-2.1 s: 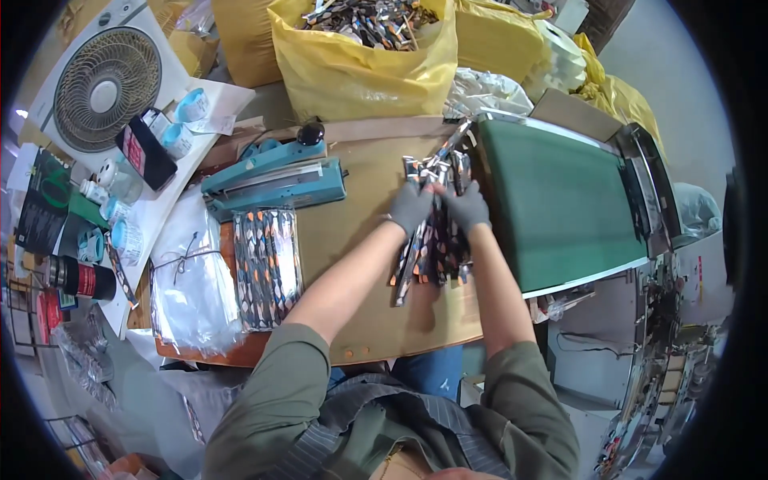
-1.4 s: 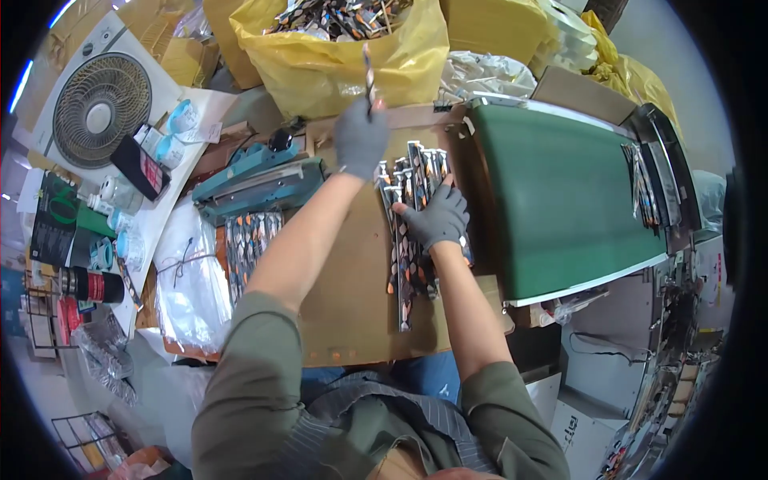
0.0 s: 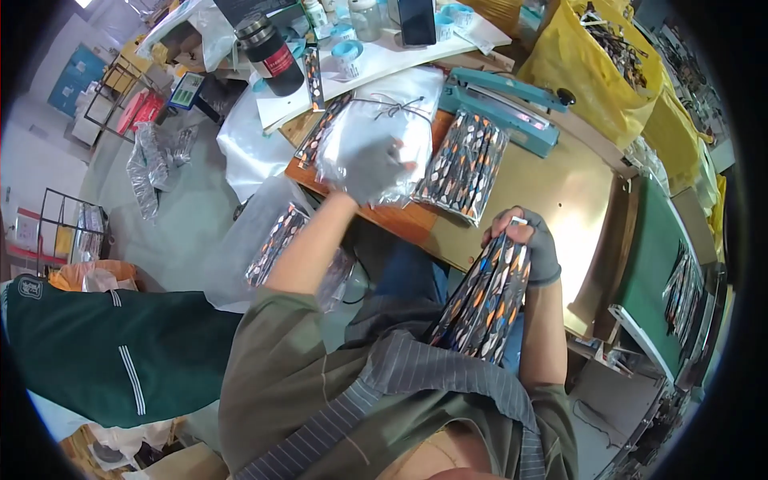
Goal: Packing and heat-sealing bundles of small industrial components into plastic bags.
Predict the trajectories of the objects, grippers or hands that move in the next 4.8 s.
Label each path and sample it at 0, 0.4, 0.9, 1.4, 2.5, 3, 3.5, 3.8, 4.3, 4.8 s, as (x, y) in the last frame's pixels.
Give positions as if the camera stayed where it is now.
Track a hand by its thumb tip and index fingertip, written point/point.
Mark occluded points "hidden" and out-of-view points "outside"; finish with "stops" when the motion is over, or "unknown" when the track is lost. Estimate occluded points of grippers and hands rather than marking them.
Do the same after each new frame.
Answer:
bundle of patterned wrapped sticks: (486, 298) (477, 301) (482, 323) (496, 281) (559, 224) (485, 197) (477, 167) (476, 166) (416, 217) (288, 256)
small clear plastic bag: hidden (427, 164) (502, 199) (501, 277) (555, 221) (487, 188) (478, 164) (477, 164) (418, 202) (288, 256)
sealed pack of patterned sticks: (463, 166) (463, 166) (463, 166) (463, 166) (463, 166) (463, 166) (463, 166) (463, 166) (400, 242) (279, 269)
teal heat sealer arm: (509, 88) (509, 88) (509, 88) (509, 88) hidden (496, 78) (493, 93) (495, 96) (506, 85) (506, 85)
large translucent plastic sack: (266, 250) (266, 250) (266, 250) (266, 250) (266, 250) (266, 250) (266, 250) (266, 250) (266, 250) (272, 269)
left hand: (414, 169)/(401, 156) (432, 143)/(433, 164) (550, 269)/(540, 258) (515, 255)/(506, 242) (583, 156)/(583, 139) (498, 158)/(490, 144) (475, 140)/(446, 122) (448, 145)/(428, 136) (402, 196)/(387, 169) (216, 304)/(230, 321)
right hand: (515, 229)/(501, 227) (500, 228)/(484, 198) (525, 236)/(515, 217) (543, 274)/(558, 270) (593, 204)/(597, 186) (542, 69)/(556, 72) (542, 103)/(546, 108) (540, 109)/(547, 112) (436, 227)/(413, 208) (288, 287)/(260, 278)

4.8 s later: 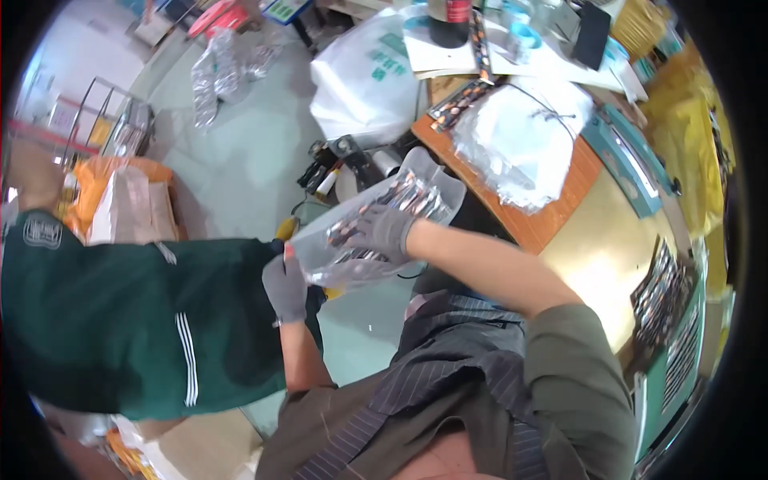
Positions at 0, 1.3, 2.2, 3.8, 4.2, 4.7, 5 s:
large translucent plastic sack: (372, 228) (312, 243) stops
small clear plastic bag: hidden (605, 262) (614, 236) (566, 299) (656, 245) (654, 274) (671, 285)
bundle of patterned wrapped sticks: (662, 294) (662, 294) (635, 273) (565, 320) (661, 251) (656, 281) (678, 294)
left hand: (288, 247)/(296, 269) (630, 236)/(615, 264) (657, 259)/(633, 255) (577, 344)/(567, 330) (637, 200)/(633, 194) (673, 225)/(663, 222) (686, 257)/(677, 256)
right hand: (375, 251)/(347, 231) (622, 279)/(624, 286) (652, 260)/(639, 264) (565, 332)/(573, 320) (691, 263)/(691, 259) (688, 283)/(685, 281) (706, 290)/(714, 283)

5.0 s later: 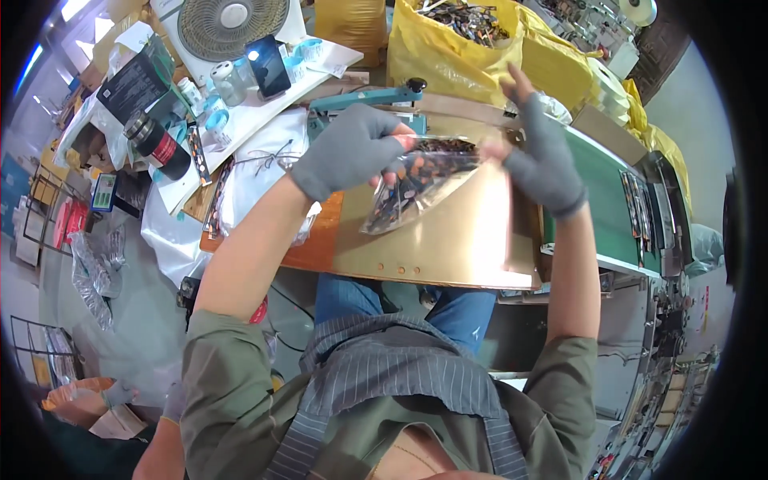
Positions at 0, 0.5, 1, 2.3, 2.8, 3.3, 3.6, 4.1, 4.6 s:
small clear plastic bag: (422, 180) (385, 193) (363, 171) (354, 185) stops
bundle of patterned wrapped sticks: (420, 184) (385, 196) (363, 171) (355, 187) stops
small bunch of patterned stick wrappers: hidden hidden hidden (334, 183) (445, 210) (443, 213) (450, 229) (500, 262) (448, 217)
bare wooden chopsticks: hidden hidden hidden hidden hidden (485, 194) (505, 220) (532, 259) (611, 397)
left hand: (411, 144)/(413, 151) (390, 179)/(384, 177) (365, 152)/(360, 156) (319, 246)/(330, 252) (409, 246)/(414, 266) (414, 248)/(415, 269) (417, 249)/(422, 279) (475, 268)/(467, 303) (443, 230)/(444, 228)
right hand: (486, 131)/(498, 112) (419, 95)/(434, 97) (414, 101)/(421, 105) (371, 163)/(359, 156) (470, 185)/(456, 198) (512, 176)/(503, 178) (482, 179)/(477, 192) (529, 238)/(519, 238) (626, 409)/(626, 409)

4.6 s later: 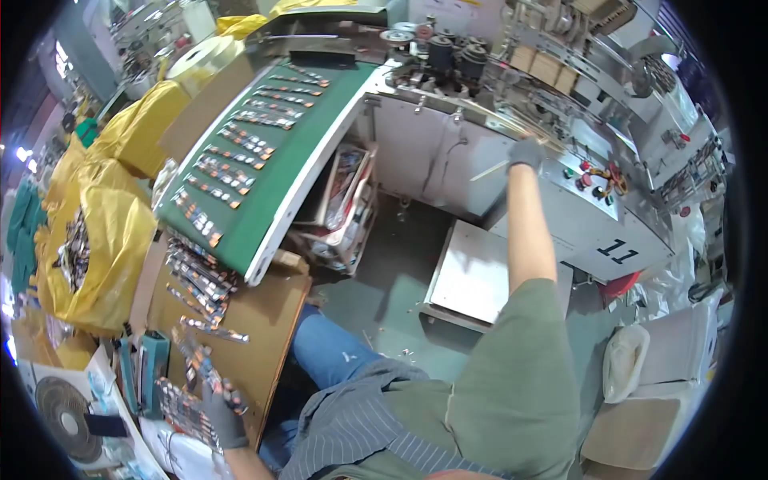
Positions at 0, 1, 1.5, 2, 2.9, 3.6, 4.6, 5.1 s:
small bunch of patterned stick wrappers: (206, 370) (288, 320) (65, 259) hidden hidden hidden hidden hidden
bundle of patterned wrapped sticks: (199, 278) (199, 278) (199, 278) (199, 278) (213, 275) (159, 334) (257, 436) (270, 422)
small clear plastic bag: hidden hidden hidden hidden hidden hidden (191, 463) (186, 430)
left hand: (215, 379)/(217, 374) (287, 350)/(296, 350) (235, 440)/(239, 430) (171, 479)/(172, 476) (179, 283)/(198, 290) (168, 357)/(142, 333) (172, 469)/(177, 467) (159, 429)/(171, 428)
right hand: (525, 146)/(527, 144) (305, 322)/(302, 313) (69, 238)/(80, 213) (250, 350)/(247, 345) (188, 261)/(211, 232) (163, 349)/(149, 318) (191, 428)/(193, 426) (195, 405)/(188, 407)

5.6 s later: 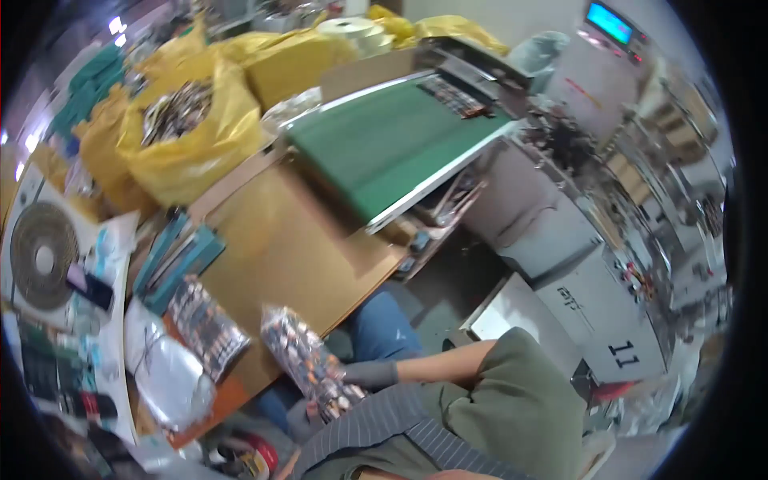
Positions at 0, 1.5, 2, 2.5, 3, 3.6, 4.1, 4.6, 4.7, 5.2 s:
small clear plastic bag: (208, 326) (208, 326) (208, 326) (208, 326) (276, 405) hidden outside hidden hidden hidden
bundle of patterned wrapped sticks: (208, 326) (208, 326) (208, 326) (208, 326) (275, 406) hidden outside hidden hidden hidden
bundle of patterned wrapped sticks: (314, 366) (229, 311) (212, 304) (214, 304) (262, 385) hidden outside hidden hidden hidden
small clear plastic bag: (306, 358) (229, 300) (214, 303) (213, 303) (254, 381) hidden outside hidden hidden hidden
single patterned wrapped stick: hidden hidden hidden hidden hidden (239, 445) (249, 423) (252, 398) (259, 392) (314, 313)
left hand: (306, 398)/(310, 397) (213, 291)/(211, 288) (186, 280)/(192, 287) (192, 314)/(189, 330) (256, 389)/(239, 374) unknown
right hand: (314, 372)/(307, 373) (188, 221)/(197, 213) (192, 211)/(198, 205) (194, 219)/(204, 213) (276, 385)/(260, 378) (241, 449)/(207, 414) (239, 423)/(223, 397) (262, 386)/(247, 366) (270, 378)/(256, 361) (311, 310)/(304, 298)

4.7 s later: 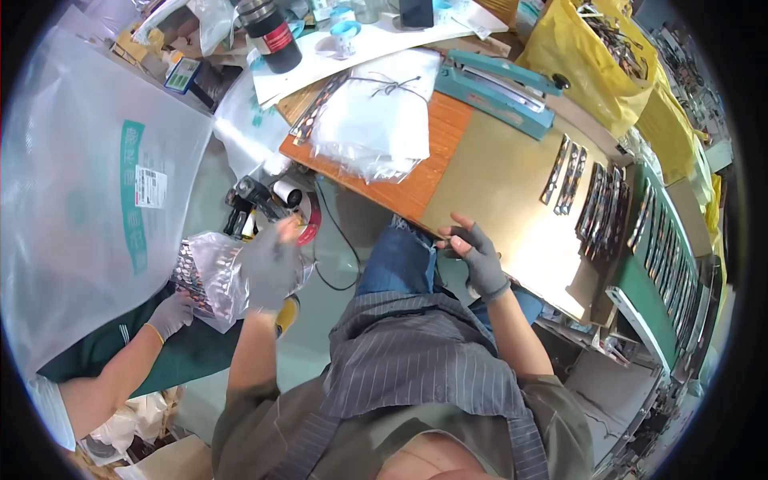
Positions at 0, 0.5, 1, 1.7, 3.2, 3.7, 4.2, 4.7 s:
single patterned wrapped stick: (420, 233) (532, 264) hidden hidden hidden hidden hidden hidden
small clear plastic bag: hidden (490, 132) (595, 222) (543, 150) (523, 149) stops
bundle of patterned wrapped sticks: (602, 210) (602, 210) (602, 210) (602, 210) (542, 197) (528, 206) (575, 148) (556, 194)
left hand: (279, 227)/(280, 221) (481, 122)/(482, 133) (560, 170)/(569, 166) (564, 172)/(544, 152) (563, 173)/(549, 181) (547, 180)/(531, 175) (573, 184)/(575, 144) (543, 235)/(562, 193)
right hand: (452, 243)/(451, 216) (541, 263)/(535, 245) (585, 220)/(594, 208) (636, 229)/(650, 227) (556, 181)/(545, 180) (546, 183)/(542, 187) (574, 178)/(577, 153) (556, 185)/(567, 155)

